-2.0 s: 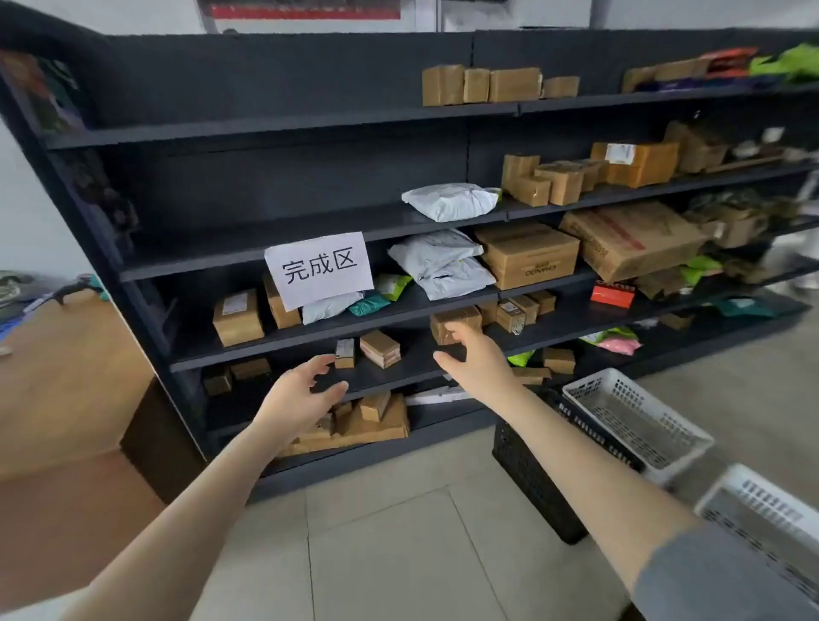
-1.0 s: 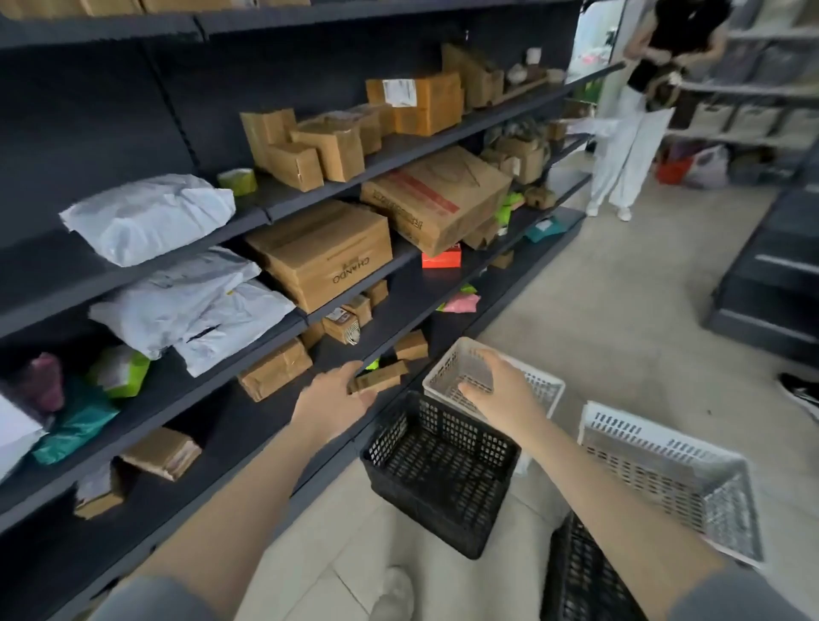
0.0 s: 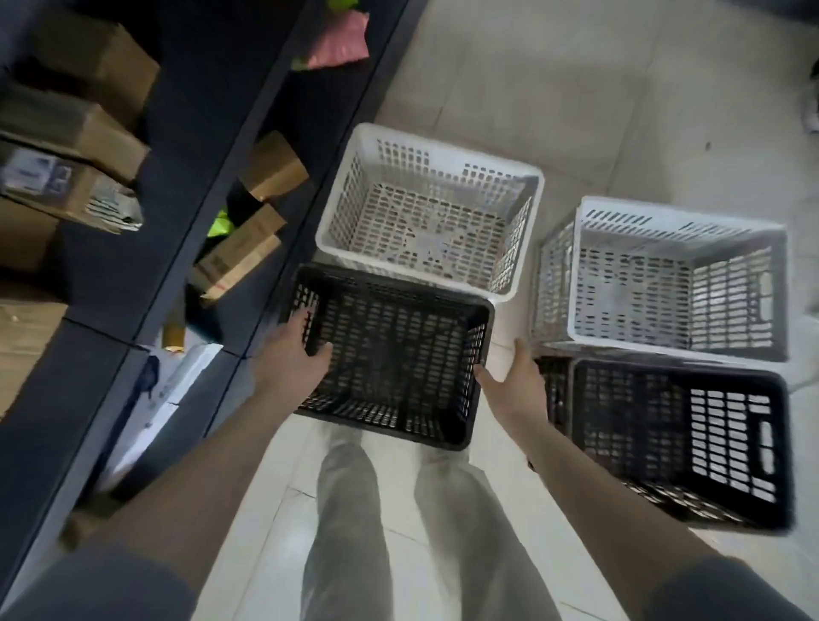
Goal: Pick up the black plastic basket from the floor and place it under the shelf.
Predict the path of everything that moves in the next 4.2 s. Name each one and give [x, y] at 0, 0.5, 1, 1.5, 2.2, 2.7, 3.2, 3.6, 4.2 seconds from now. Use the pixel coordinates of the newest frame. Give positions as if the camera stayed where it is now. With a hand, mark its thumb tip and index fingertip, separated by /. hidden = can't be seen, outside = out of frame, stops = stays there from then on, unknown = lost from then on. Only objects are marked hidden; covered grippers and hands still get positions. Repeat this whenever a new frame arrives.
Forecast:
black plastic basket: [386, 356] [386, 356] [385, 364] [400, 330] outside hidden hidden hidden hidden
left hand: [327, 342]/[307, 307] [299, 331]/[274, 308] [279, 342]/[272, 327] [194, 255]/[177, 214] unknown
right hand: [479, 363]/[520, 336] [459, 364]/[492, 357] [485, 368]/[492, 364] [608, 340]/[628, 327] unknown

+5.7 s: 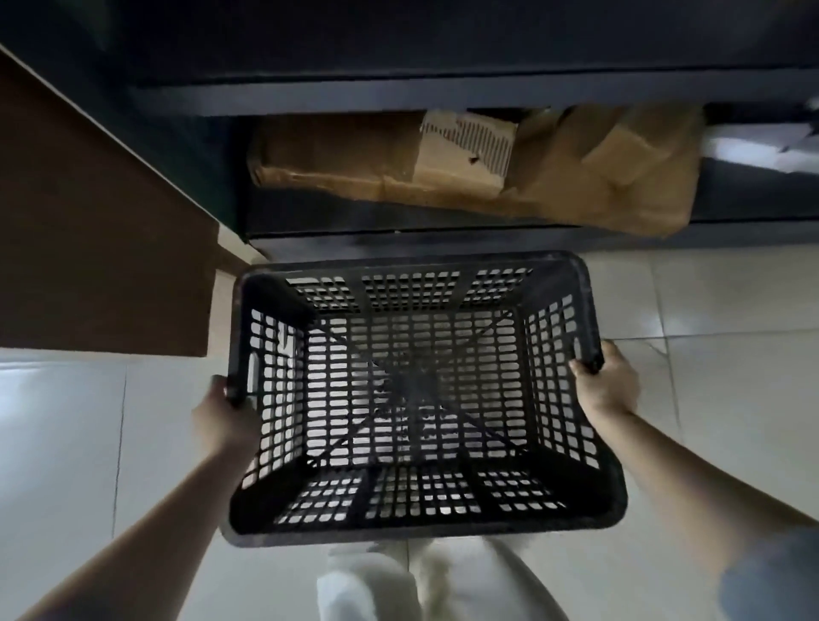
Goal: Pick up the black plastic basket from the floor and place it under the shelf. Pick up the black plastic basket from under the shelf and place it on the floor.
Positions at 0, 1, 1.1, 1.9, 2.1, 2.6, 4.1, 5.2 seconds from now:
black plastic basket: [420, 399] [430, 417] stops

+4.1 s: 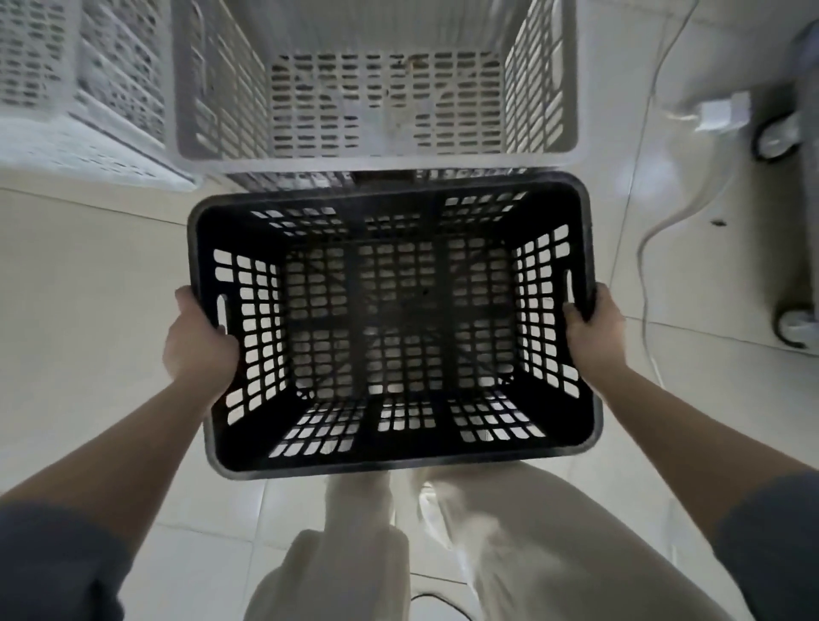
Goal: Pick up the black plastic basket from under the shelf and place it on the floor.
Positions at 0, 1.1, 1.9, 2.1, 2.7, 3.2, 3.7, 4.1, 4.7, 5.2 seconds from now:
black plastic basket: [397, 327] hidden hidden hidden hidden hidden outside outside outside outside

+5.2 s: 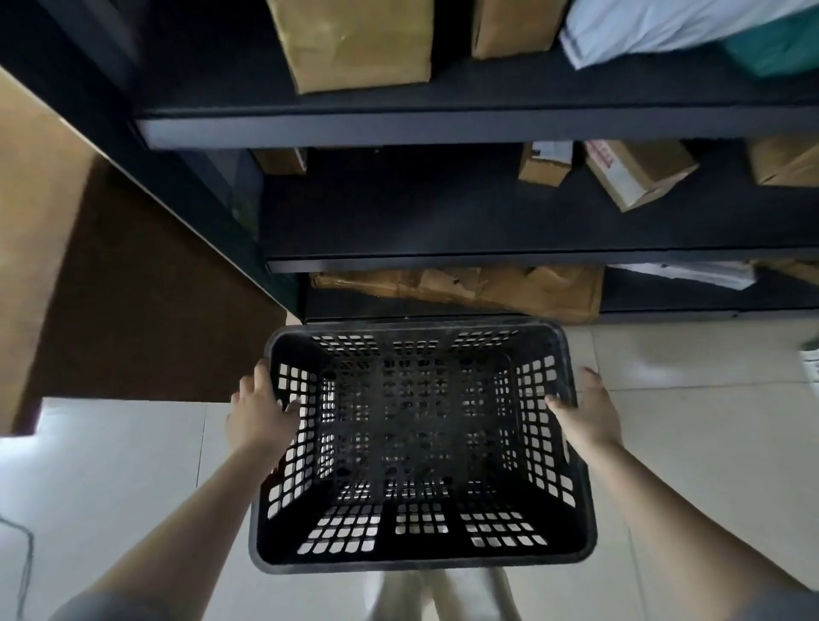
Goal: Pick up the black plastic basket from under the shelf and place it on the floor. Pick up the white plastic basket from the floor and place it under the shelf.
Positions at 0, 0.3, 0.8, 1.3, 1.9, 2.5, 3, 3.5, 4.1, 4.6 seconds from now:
black plastic basket: [422, 442] [455, 470] stops
left hand: [295, 400]/[266, 365] [372, 322]/[316, 287] unknown
right hand: [546, 396]/[562, 375] [664, 347]/[718, 314] unknown

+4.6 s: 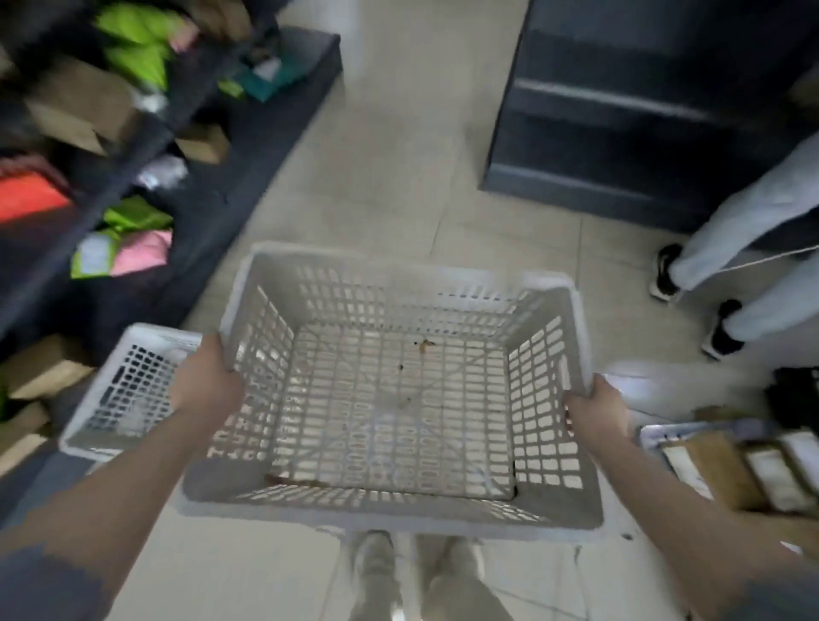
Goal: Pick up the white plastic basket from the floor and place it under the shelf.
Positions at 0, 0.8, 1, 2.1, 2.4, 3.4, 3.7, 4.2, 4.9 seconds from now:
right hand: [572, 396]/[571, 394] [261, 227]/[305, 210] unknown

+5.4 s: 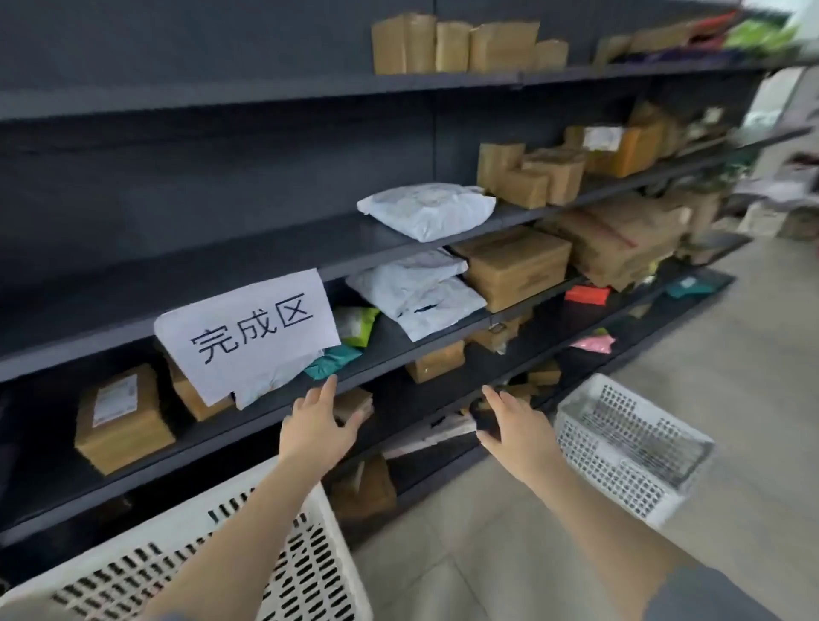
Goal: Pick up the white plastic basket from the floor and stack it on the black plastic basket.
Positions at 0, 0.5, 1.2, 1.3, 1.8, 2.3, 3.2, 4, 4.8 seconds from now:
white plastic basket: [630, 448] [630, 448] [630, 448] [630, 448] [630, 448] [622, 449] [714, 360] [770, 272] [731, 412]
left hand: [362, 405]/[331, 368] [611, 357]/[590, 330] [665, 346]/[659, 331] [671, 347]/[661, 333] [639, 369]/[629, 354] [580, 396]/[573, 389] [655, 295]/[652, 292] [677, 218]/[664, 223] [726, 538]/[708, 543]
right hand: [477, 426]/[486, 381] [688, 397]/[700, 368] [729, 379]/[747, 374] [734, 379]/[751, 376] [716, 414]/[739, 420] [698, 466]/[706, 472] outside outside outside

